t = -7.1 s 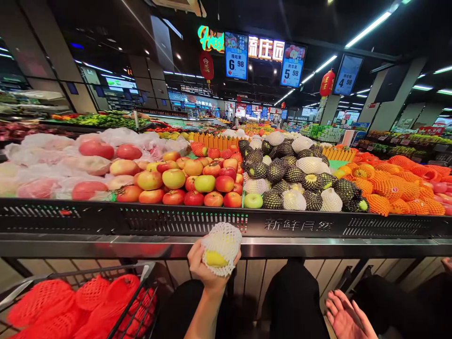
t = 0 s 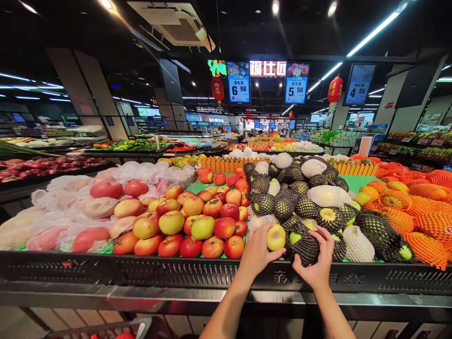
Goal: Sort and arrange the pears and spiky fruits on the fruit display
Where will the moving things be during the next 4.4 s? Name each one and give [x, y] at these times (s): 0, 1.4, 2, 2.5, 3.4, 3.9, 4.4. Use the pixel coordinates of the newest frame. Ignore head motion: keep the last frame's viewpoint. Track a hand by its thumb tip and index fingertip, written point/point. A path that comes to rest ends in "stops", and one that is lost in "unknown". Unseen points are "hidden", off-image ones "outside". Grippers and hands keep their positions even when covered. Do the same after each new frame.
bright green apple: [304, 245] [308, 244] [300, 243] [287, 234] [288, 237] [289, 237] [288, 244]
black foam net sleeve: [304, 247] [308, 245] [300, 243] [287, 234] [288, 237] [289, 237] [288, 244]
left hand: [281, 248]/[273, 225] [286, 260]/[283, 239] [307, 262]/[296, 227] [291, 247]/[278, 224] [281, 248]/[277, 228] [282, 249]/[277, 227] [283, 252]/[281, 228]
right hand: [298, 251]/[308, 233] [305, 246]/[319, 232] [295, 252]/[306, 237] [304, 248]/[302, 237] [291, 248]/[290, 236] [291, 250]/[296, 239] [291, 257]/[299, 232]

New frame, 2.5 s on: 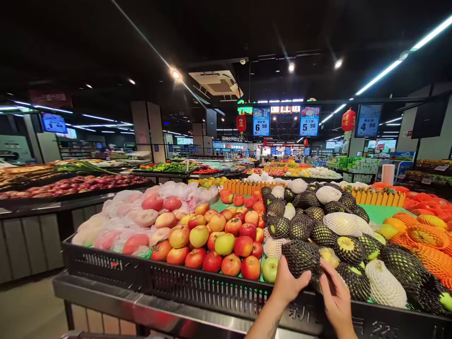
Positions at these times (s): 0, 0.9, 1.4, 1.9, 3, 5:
bright green apple: [303, 259] [304, 263] [305, 263] [304, 270] [322, 276] [347, 277]
black foam net sleeve: [303, 259] [304, 263] [305, 263] [304, 270] [282, 258] hidden
left hand: [307, 272]/[293, 249] [297, 273]/[292, 253] [298, 275]/[292, 251] [299, 276]/[296, 252] [275, 261]/[272, 248] unknown
right hand: [321, 276]/[318, 263] [307, 275]/[306, 263] [307, 278]/[312, 266] [307, 287]/[316, 260] [318, 290]/[317, 258] [328, 281]/[360, 268]

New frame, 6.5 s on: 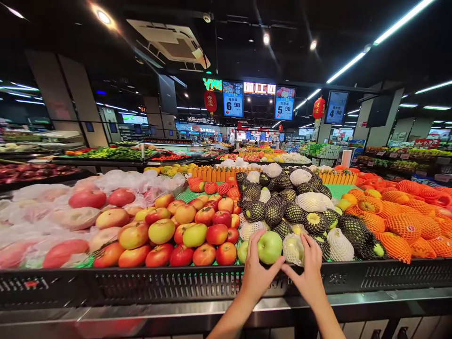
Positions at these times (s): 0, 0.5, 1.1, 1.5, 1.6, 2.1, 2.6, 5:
bright green apple: [270, 247] [274, 236] [278, 238] [292, 249] stops
pale green apple in clear plastic wrap: [294, 249] [293, 247] [302, 244] [318, 244] [321, 247] [333, 247] [341, 256] hidden
white foam net sleeve: [294, 250] [293, 246] [302, 244] [318, 244] [321, 247] [333, 247] [341, 257] [186, 285]
left hand: [277, 255]/[263, 232] [279, 239]/[274, 226] [286, 243]/[270, 225] [298, 266]/[291, 235] [302, 267]/[294, 237] [294, 258]/[292, 240] [289, 266]/[279, 244] [179, 283]/[186, 270]
right hand: [283, 262]/[299, 237] [286, 254]/[296, 240] [291, 245]/[310, 234] [307, 243]/[325, 239] [314, 244]/[326, 243] [338, 250]/[342, 242] [349, 260]/[347, 243] unknown

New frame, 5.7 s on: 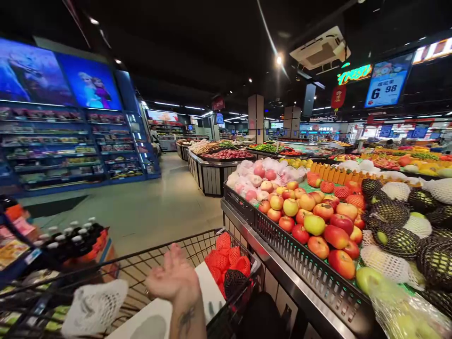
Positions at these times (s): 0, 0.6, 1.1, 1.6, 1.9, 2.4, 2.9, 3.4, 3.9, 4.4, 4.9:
pale green apple in clear plastic wrap: hidden [410, 332] outside outside outside outside outside [345, 240] [402, 278] [409, 278] [411, 281]
left hand: [160, 263]/[160, 266] outside/[371, 289] outside/[393, 299] outside outside outside outside [361, 255]/[326, 225] [408, 293]/[380, 250] [415, 291]/[395, 264] [419, 294]/[390, 256]

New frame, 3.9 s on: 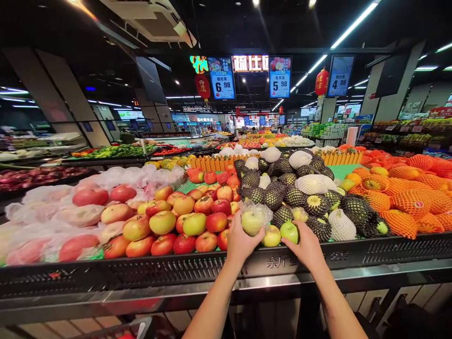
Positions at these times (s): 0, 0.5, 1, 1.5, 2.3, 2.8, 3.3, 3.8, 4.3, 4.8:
pale green apple in clear plastic wrap: [253, 220] [260, 216] [261, 217] [266, 217] [268, 216] [267, 218] [268, 218] [268, 218] [268, 218] hidden
green fruit in black foam net: [319, 229] [316, 230] [313, 228] [313, 227] [314, 227] [314, 227] [321, 228] [312, 224] [308, 229] [281, 226]
left hand: [260, 226]/[243, 210] [266, 220]/[256, 211] [268, 220]/[253, 208] [274, 217]/[258, 211] [273, 221]/[259, 210] [276, 224]/[258, 209] [324, 237]/[310, 218] [317, 233]/[304, 213] [310, 243]/[296, 215] [289, 236]/[264, 217]
right hand: [284, 238]/[291, 224] [314, 223]/[324, 220] [308, 238]/[322, 226] [307, 232]/[320, 221] [308, 230]/[321, 220] [307, 230]/[322, 219] [317, 235]/[331, 224] [324, 243]/[328, 229] [322, 237]/[321, 224] [326, 233]/[329, 231]

